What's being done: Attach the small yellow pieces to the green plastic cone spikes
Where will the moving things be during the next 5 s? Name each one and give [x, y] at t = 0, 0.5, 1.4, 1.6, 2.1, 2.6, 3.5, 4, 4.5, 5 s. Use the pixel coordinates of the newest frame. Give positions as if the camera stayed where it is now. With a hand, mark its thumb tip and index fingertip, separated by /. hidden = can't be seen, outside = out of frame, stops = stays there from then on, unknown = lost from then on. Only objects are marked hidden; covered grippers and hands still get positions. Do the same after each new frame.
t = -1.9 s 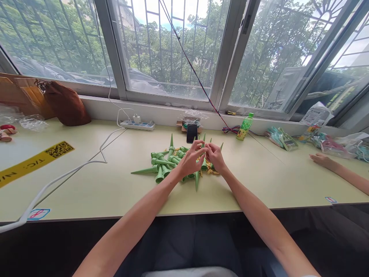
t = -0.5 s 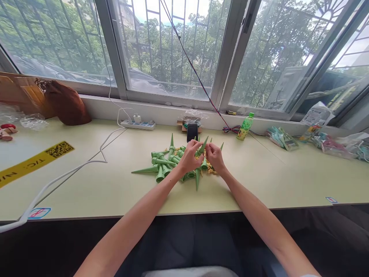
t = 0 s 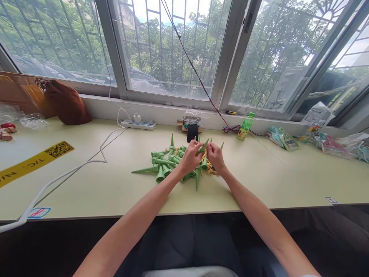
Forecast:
left hand: [203, 153]/[206, 145] [204, 155]/[208, 146] [208, 152]/[206, 149] [209, 154]/[204, 151] [209, 154]/[206, 153] [208, 156]/[206, 154] [208, 158]/[206, 156] [205, 158]/[204, 154] [203, 156]/[205, 154] [202, 154]/[207, 151]
right hand: [207, 144]/[208, 152] [208, 143]/[209, 151] [209, 142]/[209, 150] [209, 142]/[210, 150] [209, 142]/[211, 150] [210, 142]/[210, 143] stops

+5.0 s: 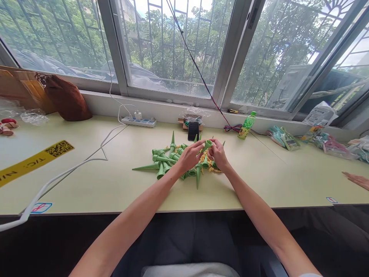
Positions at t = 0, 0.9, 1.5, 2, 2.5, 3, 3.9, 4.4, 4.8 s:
left hand: [203, 152]/[208, 149] [203, 150]/[208, 147] [201, 140]/[202, 156] [205, 144]/[199, 157] [208, 150]/[203, 154] [207, 153]/[205, 154] [202, 151]/[211, 149] [205, 151]/[210, 145] [201, 145]/[204, 143]

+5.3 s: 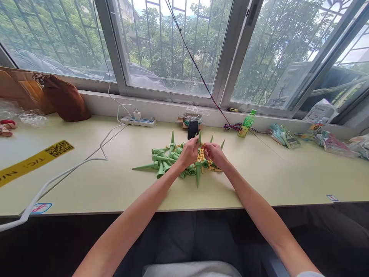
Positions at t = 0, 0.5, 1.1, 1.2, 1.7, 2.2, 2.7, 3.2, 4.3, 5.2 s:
left hand: [199, 143]/[204, 137] [200, 146]/[204, 135] [199, 151]/[203, 134] [200, 152]/[203, 134] [199, 154]/[203, 137] [199, 153]/[202, 139] [198, 156]/[204, 144] [198, 156]/[203, 151] [198, 155]/[203, 147] [195, 144]/[196, 140]
right hand: [204, 143]/[204, 150] [204, 145]/[206, 149] [203, 146]/[204, 150] [202, 146]/[204, 151] [199, 148]/[202, 155] [199, 149]/[202, 154] [199, 149]/[203, 154] [198, 150]/[203, 155] [197, 149]/[202, 153] [210, 139]/[211, 148]

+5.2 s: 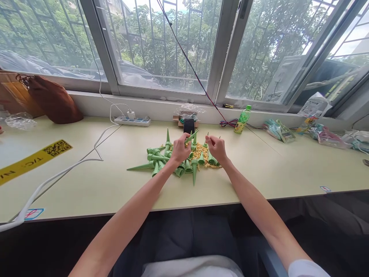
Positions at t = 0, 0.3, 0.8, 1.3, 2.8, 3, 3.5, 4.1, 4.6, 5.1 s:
green plastic cone spike: [191, 138] [186, 130] [180, 138] [183, 139] [186, 145] [186, 146] [184, 150] [184, 150] [186, 146] [186, 146]
small yellow piece: hidden hidden hidden [197, 151] [195, 148] stops
left hand: [191, 142]/[192, 139] [186, 137]/[188, 131] [184, 145]/[181, 137] [188, 148]/[186, 134] [193, 157]/[187, 152] [192, 152]/[188, 148] [189, 151]/[189, 149] [188, 149]/[189, 150] [190, 153]/[188, 151] [190, 155]/[188, 152]
right hand: [206, 137]/[207, 146] [204, 139]/[207, 148] [197, 152]/[199, 154] [198, 154]/[199, 157] [195, 147]/[196, 150] [195, 147]/[194, 149] [193, 149]/[190, 146] [192, 148]/[191, 149] [195, 146]/[193, 148] [195, 146]/[193, 148]

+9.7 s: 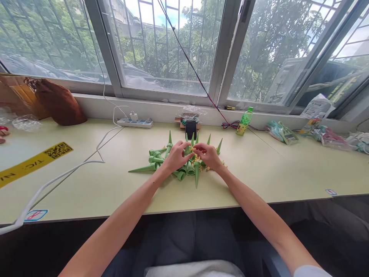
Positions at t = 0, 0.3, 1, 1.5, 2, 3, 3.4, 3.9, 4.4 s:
right hand: [194, 150]/[193, 149] [194, 150]/[193, 149] [194, 149]/[196, 155] [195, 146]/[199, 157] [193, 150]/[194, 153] [194, 149]/[195, 155] [192, 151]/[196, 157] [192, 151]/[193, 152] [193, 150]/[196, 158]

